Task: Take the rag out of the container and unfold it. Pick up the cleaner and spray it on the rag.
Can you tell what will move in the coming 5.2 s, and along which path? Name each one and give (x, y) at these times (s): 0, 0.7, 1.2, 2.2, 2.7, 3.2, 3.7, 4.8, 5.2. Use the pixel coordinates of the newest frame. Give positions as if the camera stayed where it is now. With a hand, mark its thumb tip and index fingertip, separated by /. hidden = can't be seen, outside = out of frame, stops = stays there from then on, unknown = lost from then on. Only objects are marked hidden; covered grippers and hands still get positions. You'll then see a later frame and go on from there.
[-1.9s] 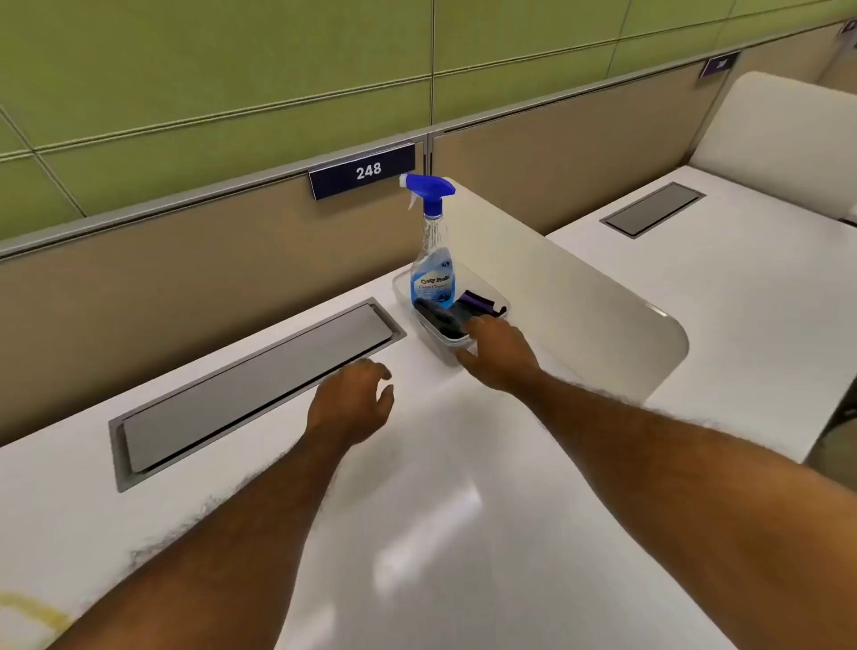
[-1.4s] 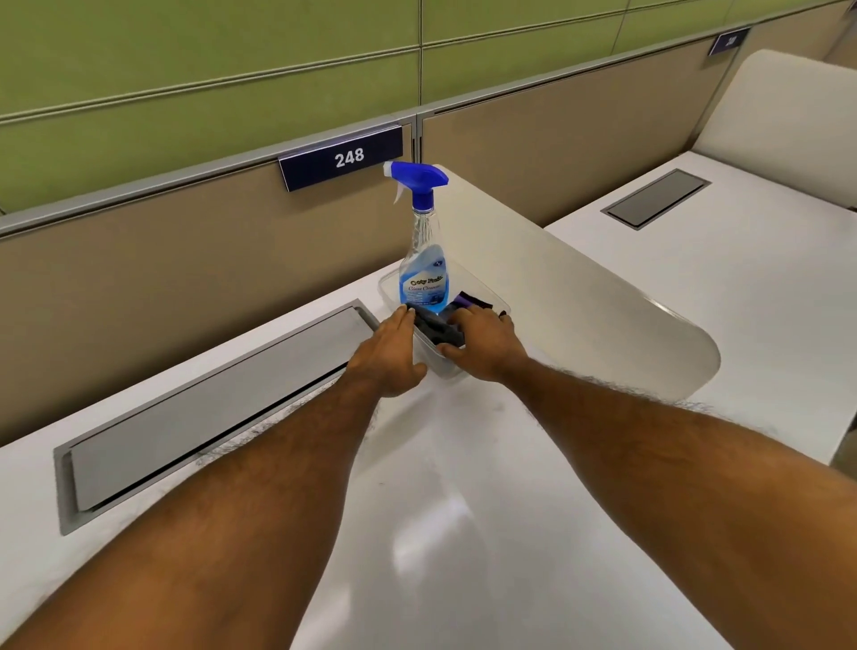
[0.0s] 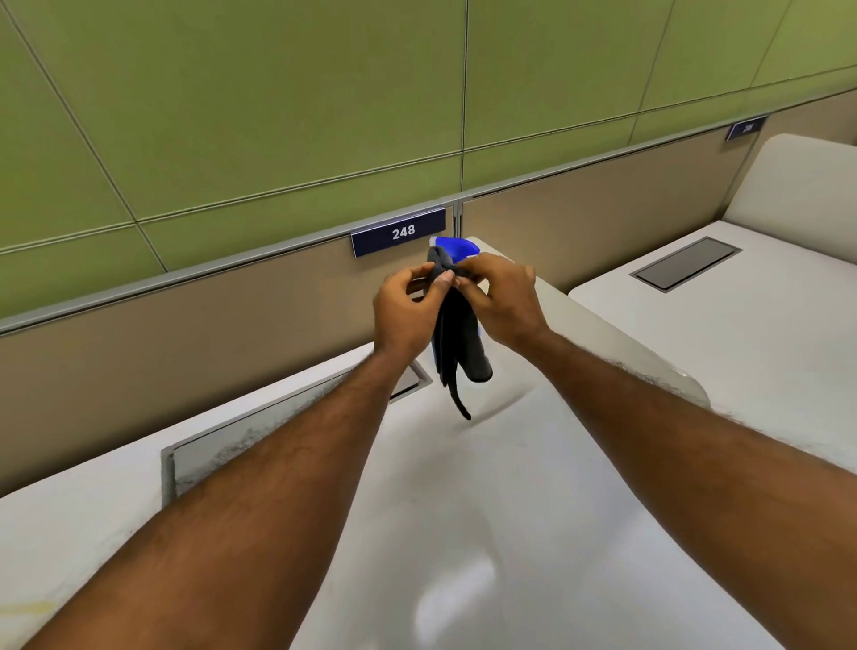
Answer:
dark gray rag with purple trim: (457, 328) (385, 404) (403, 438) (402, 394) (399, 399) (376, 392) (358, 385) (334, 385) (346, 389)
blue spray cleaner bottle: (459, 288) (459, 288) (459, 288) (459, 288) (459, 288) (459, 288) (460, 303) (493, 446) (484, 505)
left hand: (447, 274)/(437, 271) (345, 320)/(357, 320) (362, 369)/(380, 368) (343, 357)/(349, 366) (311, 337)/(319, 325) (314, 334)/(322, 319) (288, 319)/(297, 305) (241, 297)/(255, 281) (249, 299)/(264, 284)
right hand: (456, 275)/(454, 271) (415, 341)/(413, 338) (413, 357)/(406, 358) (461, 329)/(452, 333) (445, 336)/(438, 342) (452, 336)/(457, 333) (442, 297)/(462, 274) (440, 399)/(441, 381) (420, 467)/(429, 463)

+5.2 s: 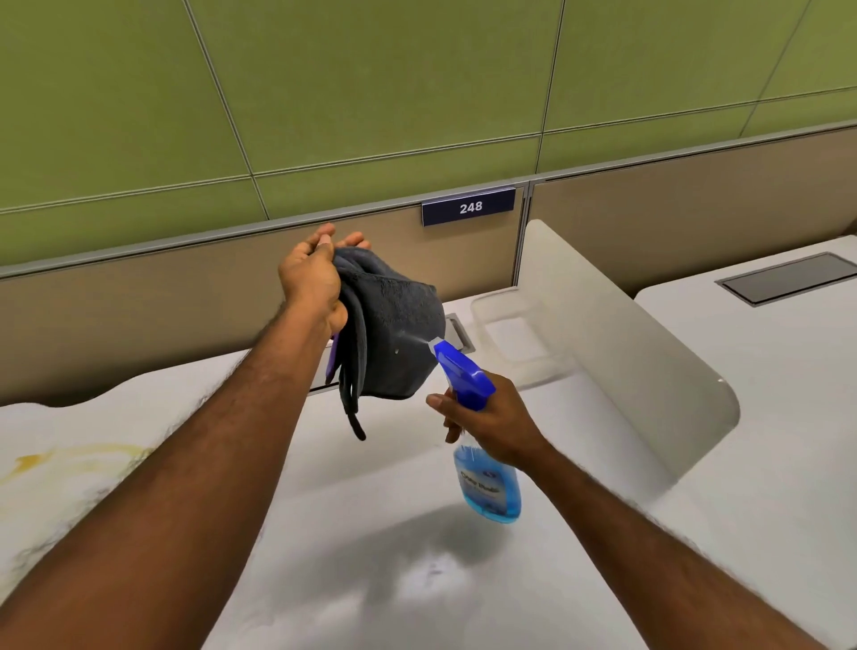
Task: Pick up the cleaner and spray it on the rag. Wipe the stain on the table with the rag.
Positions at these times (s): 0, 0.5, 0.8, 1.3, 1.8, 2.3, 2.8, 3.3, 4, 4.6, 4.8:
dark gray rag with purple trim: (388, 328) (392, 332) (399, 342) (411, 347) (413, 355) (402, 391) (313, 456) (191, 510) (186, 505) (124, 529) (132, 586)
blue spray cleaner bottle: (481, 440) (491, 449) (508, 450) (552, 408) (548, 396) (563, 393) stops
left hand: (325, 245)/(338, 234) (335, 251)/(346, 239) (343, 262)/(354, 252) (359, 271)/(369, 260) (365, 281)/(375, 270) (362, 310)/(375, 298) (269, 370)/(288, 358) (145, 470)/(152, 444) (121, 486)/(93, 490) (48, 558)/(51, 538) outside/(45, 634)
right hand: (433, 396)/(442, 398) (453, 403)/(459, 402) (469, 405)/(474, 395) (533, 362)/(544, 356) (530, 359)/(548, 349) (461, 402)/(482, 367) (352, 453)/(363, 436) (218, 483)/(236, 468) (228, 461)/(233, 445) (198, 509)/(194, 500) (210, 586)/(208, 576)

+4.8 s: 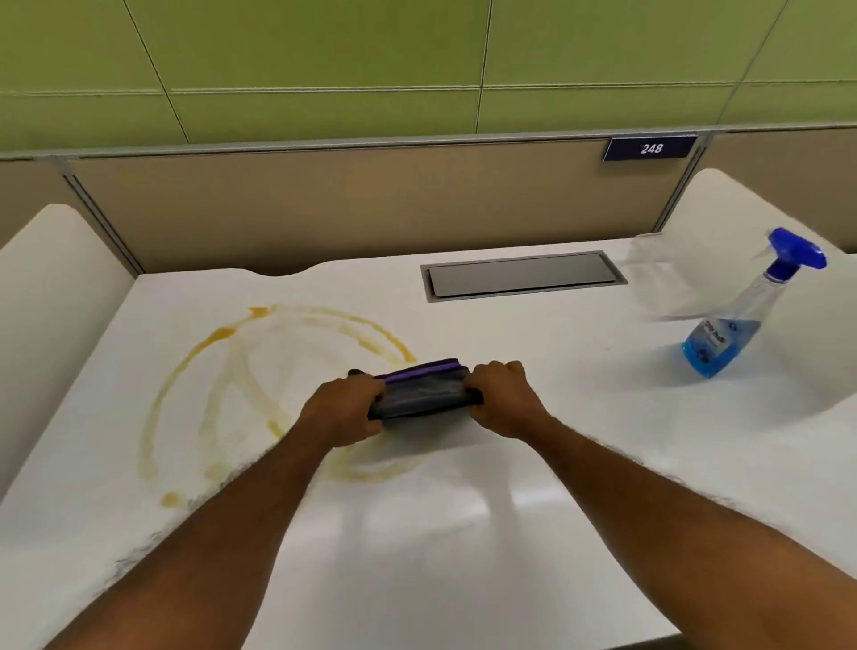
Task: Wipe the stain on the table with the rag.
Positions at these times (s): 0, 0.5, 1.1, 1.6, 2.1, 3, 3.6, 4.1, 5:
dark gray rag with purple trim: (423, 390) (419, 422) (428, 424) (430, 422) (432, 417) (475, 392) (459, 384) (434, 361) (385, 379)
left hand: (378, 424)/(374, 407) (386, 481)/(384, 460) (350, 494)/(344, 468) (338, 480)/(321, 439) (358, 452)/(347, 413) (344, 401)/(342, 380) (344, 403)/(342, 379) (345, 405)/(342, 377) (291, 413)/(296, 379)
right hand: (476, 402)/(469, 397) (475, 446)/(479, 446) (394, 445)/(413, 399) (402, 443)/(405, 407) (389, 430)/(403, 388) (436, 393)/(457, 363) (417, 385)/(444, 357) (395, 367)/(415, 338) (353, 385)/(368, 356)

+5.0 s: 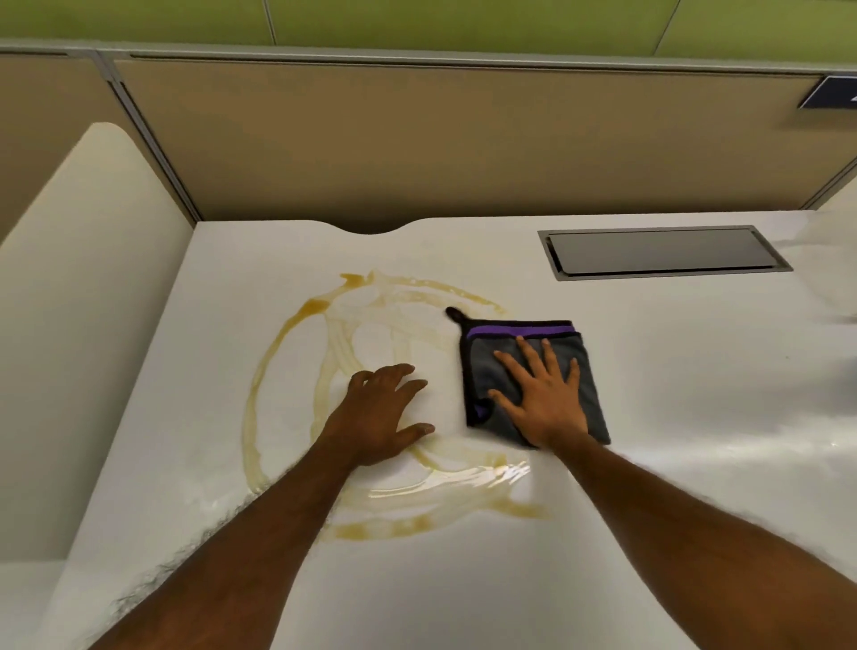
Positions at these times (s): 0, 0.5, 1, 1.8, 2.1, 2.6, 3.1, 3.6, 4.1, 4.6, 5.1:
dark gray rag with purple trim: (532, 382) (495, 370) (440, 380) (423, 381) (433, 373) (413, 377) (416, 363) (429, 334) (446, 325) (469, 314) (415, 297)
left hand: (428, 423)/(422, 376) (336, 401)/(327, 367) (307, 411)/(304, 377) (244, 401)/(241, 368) (230, 387)/(222, 360) (228, 375)/(221, 347) (226, 374)/(221, 346) (227, 373)/(222, 347) (235, 342)/(234, 321) (259, 315)/(258, 290) (259, 314)/(258, 288)
right hand: (494, 388)/(502, 350) (444, 372)/(471, 336) (384, 396)/(409, 349) (369, 400)/(395, 353) (383, 386)/(406, 344) (362, 395)/(383, 349) (372, 381)/(390, 336) (377, 330)/(416, 302) (395, 321)/(431, 295) (421, 312)/(457, 281) (370, 301)/(397, 272)

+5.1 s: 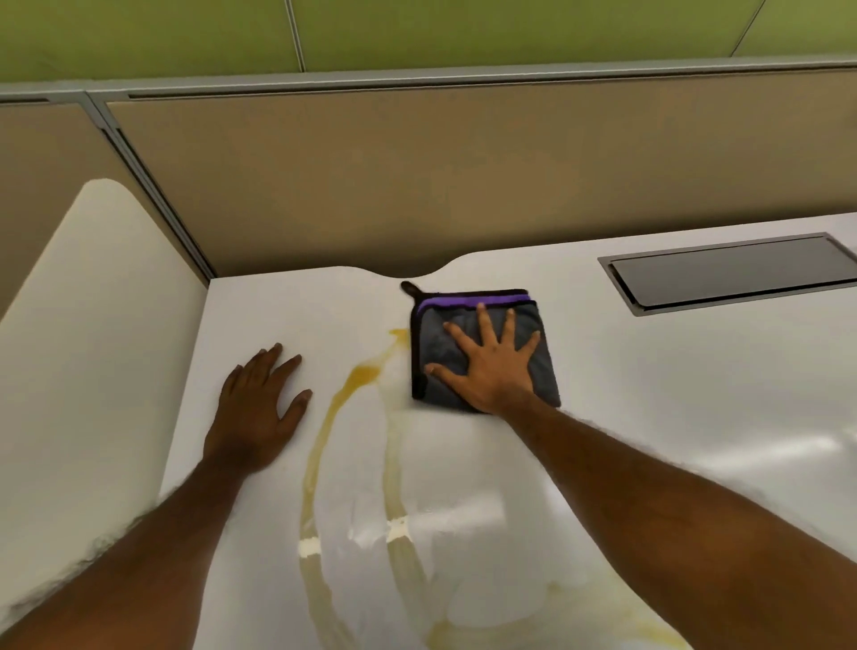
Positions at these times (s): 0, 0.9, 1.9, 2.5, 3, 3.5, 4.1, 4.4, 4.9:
dark gray rag with purple trim: (482, 351) (414, 340) (424, 385) (442, 378) (415, 391) (394, 424) (411, 445) (417, 418) (379, 434)
left hand: (304, 394)/(295, 357) (301, 394)/(292, 360) (282, 403)/(280, 380) (276, 468)/(272, 428) (272, 472)/(269, 433) (268, 476)/(266, 436) (262, 484)/(261, 446) (254, 527)/(250, 480) (251, 530)/(250, 484)
right hand: (433, 363)/(454, 322) (376, 356)/(376, 326) (387, 404)/(388, 364) (390, 394)/(409, 346) (355, 417)/(385, 360) (340, 467)/(353, 398) (368, 489)/(371, 420) (359, 458)/(383, 387) (315, 488)/(330, 412)

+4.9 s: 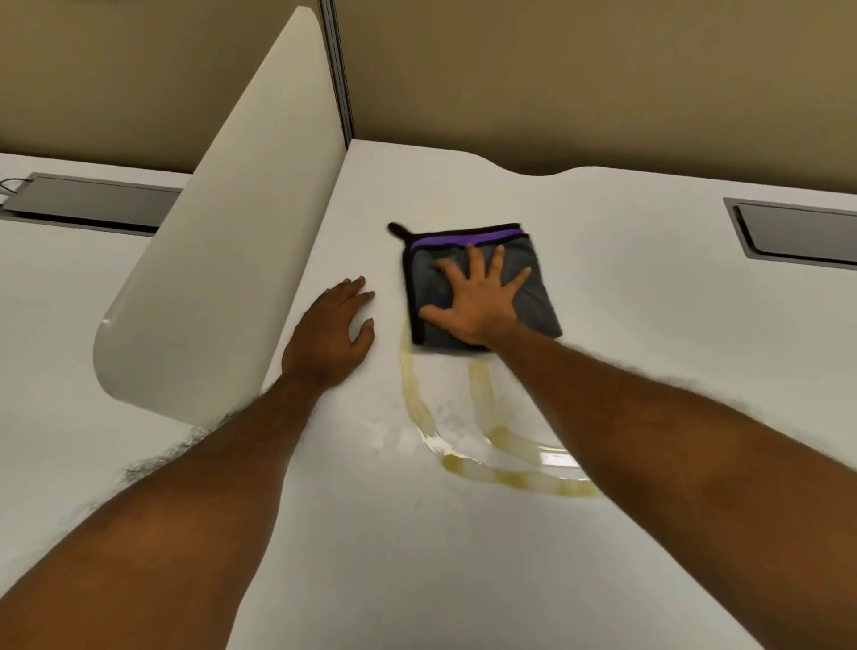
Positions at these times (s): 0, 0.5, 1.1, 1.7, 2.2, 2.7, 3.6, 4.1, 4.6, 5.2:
dark gray rag with purple trim: (478, 288) (462, 305) (479, 339) (498, 334) (509, 346) (510, 376) (517, 427) (529, 462) (561, 471) (619, 505)
left hand: (368, 323)/(370, 294) (365, 325)/(367, 297) (361, 329)/(360, 305) (360, 356)/(357, 325) (357, 392)/(355, 353) (354, 399)/(351, 362) (359, 459)/(357, 418) (359, 470)/(359, 431) (389, 482)/(376, 434) (450, 461)/(424, 424)
right hand: (419, 312)/(439, 263) (401, 315)/(416, 283) (437, 351)/(420, 317) (448, 342)/(442, 309) (446, 350)/(453, 310) (437, 392)/(448, 339) (434, 453)/(450, 386) (448, 497)/(459, 419) (482, 503)/(488, 427) (561, 539)/(557, 463)

